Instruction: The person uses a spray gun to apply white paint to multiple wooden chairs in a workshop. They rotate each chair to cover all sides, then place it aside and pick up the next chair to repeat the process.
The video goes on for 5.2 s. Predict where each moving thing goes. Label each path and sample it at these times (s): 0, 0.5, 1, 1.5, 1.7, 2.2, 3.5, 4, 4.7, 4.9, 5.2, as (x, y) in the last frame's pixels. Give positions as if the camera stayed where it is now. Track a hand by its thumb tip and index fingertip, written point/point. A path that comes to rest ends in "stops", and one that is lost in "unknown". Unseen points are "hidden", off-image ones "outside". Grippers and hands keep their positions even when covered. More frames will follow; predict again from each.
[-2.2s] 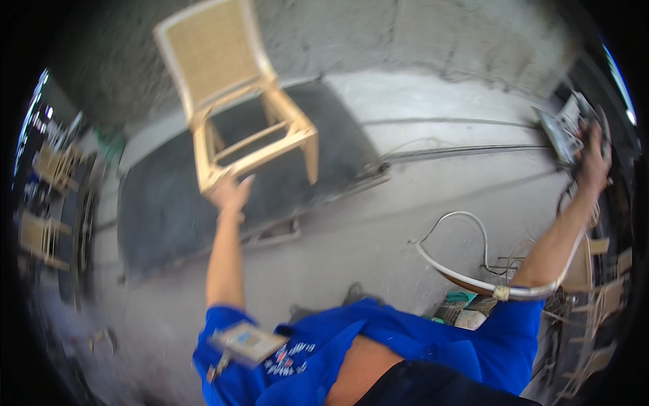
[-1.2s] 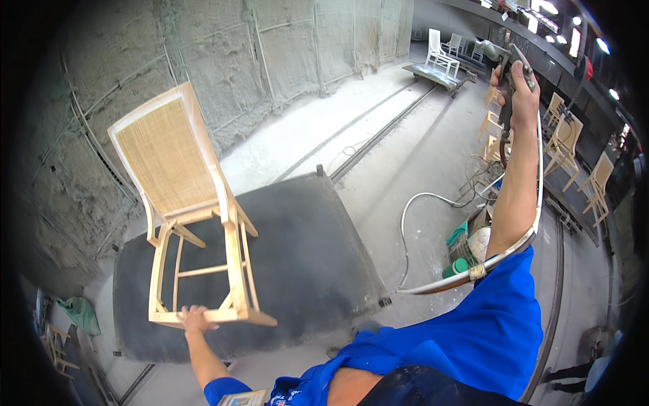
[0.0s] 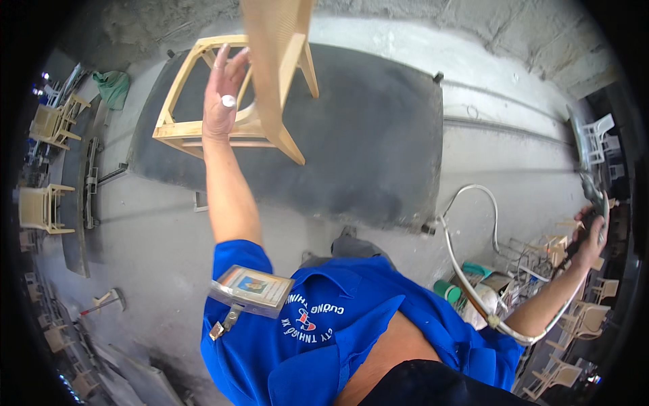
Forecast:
wooden chair with cane back: (259, 91) (252, 60) (172, 95) (291, 84) (270, 71) (200, 41) (223, 24) (244, 21) (246, 1) outside outside
spray gun with hose: (595, 203) (597, 236) (324, 286) (274, 201) (271, 172) (249, 92) (249, 61) (266, 22) (262, 48) (240, 44) (300, 9)
left hand: (233, 100)/(227, 49) (263, 89)/(246, 74) (124, 101)/(130, 80) (222, 153)/(219, 148) (218, 149)/(216, 150) (181, 59)/(185, 67) (196, 30)/(196, 37) (210, 47)/(205, 48) (207, 37)/(205, 42) stops
right hand: (601, 215)/(601, 192) (588, 251)/(598, 222) (300, 312)/(340, 273) (269, 207)/(272, 197) (264, 174)/(272, 166) (244, 92)/(252, 87) (243, 61)/(254, 53) (258, 24)/(274, 19) (253, 48)/(267, 38) (237, 53)/(244, 35) (289, 11)/outside

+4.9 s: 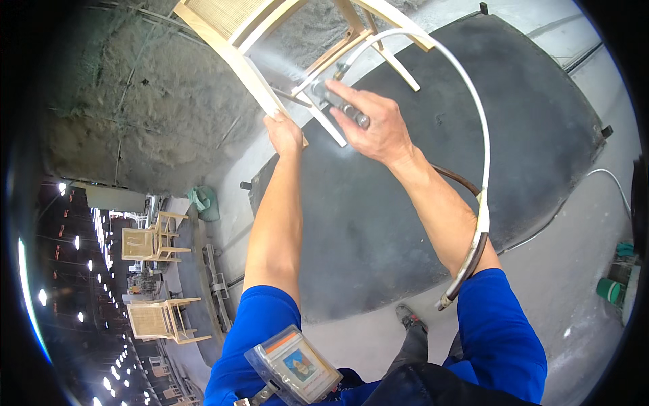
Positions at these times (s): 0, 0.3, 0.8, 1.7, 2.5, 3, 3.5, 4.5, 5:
wooden chair with cane back: (284, 41) (282, 34) (267, 29) (283, 42) (281, 41) (294, 17) (283, 22) (275, 21) (286, 20)
spray gun with hose: (335, 99) (392, 13) outside (387, 69) (375, 62) (465, 88) (480, 50) outside hidden
left hand: (274, 111)/(277, 116) (279, 111)/(279, 117) (288, 123)/(288, 129) (264, 87)/(268, 99) (258, 75)/(263, 86) (263, 86)/(265, 98) (259, 120)/(253, 128) (278, 129)/(266, 141) (302, 139)/(290, 147)
right hand: (338, 114)/(331, 86) (379, 22)/outside outside (382, 75)/(389, 55) (371, 67)/(375, 55) (456, 82)/(464, 82) (478, 47)/(475, 44) outside unknown

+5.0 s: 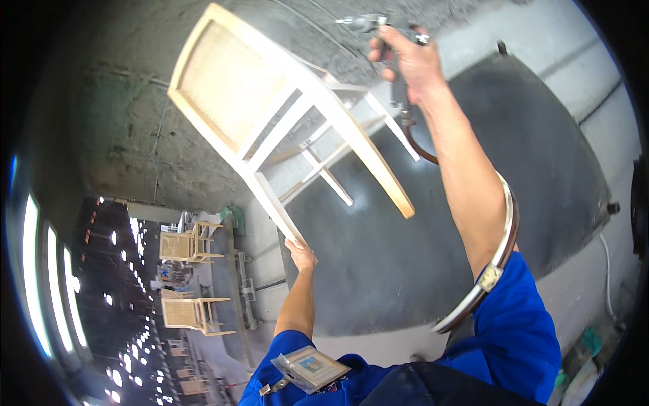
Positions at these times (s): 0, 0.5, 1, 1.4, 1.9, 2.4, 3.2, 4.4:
wooden chair with cane back: (282, 122) (222, 162) (224, 188) (275, 148) (305, 123) (298, 92) (260, 202) (325, 292)
spray gun with hose: (390, 32) (209, 24) (206, 131) (218, 205) (221, 188) (276, 203) (254, 303) hidden
left hand: (296, 239)/(290, 239) (319, 228)/(309, 227) (334, 218)/(329, 216) (336, 188)/(344, 190) (338, 195)/(346, 193) (334, 185)/(342, 178) (323, 186)/(330, 187) (512, 333)/(521, 318)
right hand: (378, 28)/(375, 28) (206, 33)/(204, 18) (163, 74)/(154, 65) (223, 209)/(211, 200) (226, 196)/(228, 184) (277, 209)/(276, 199) (265, 305)/(236, 288) unknown

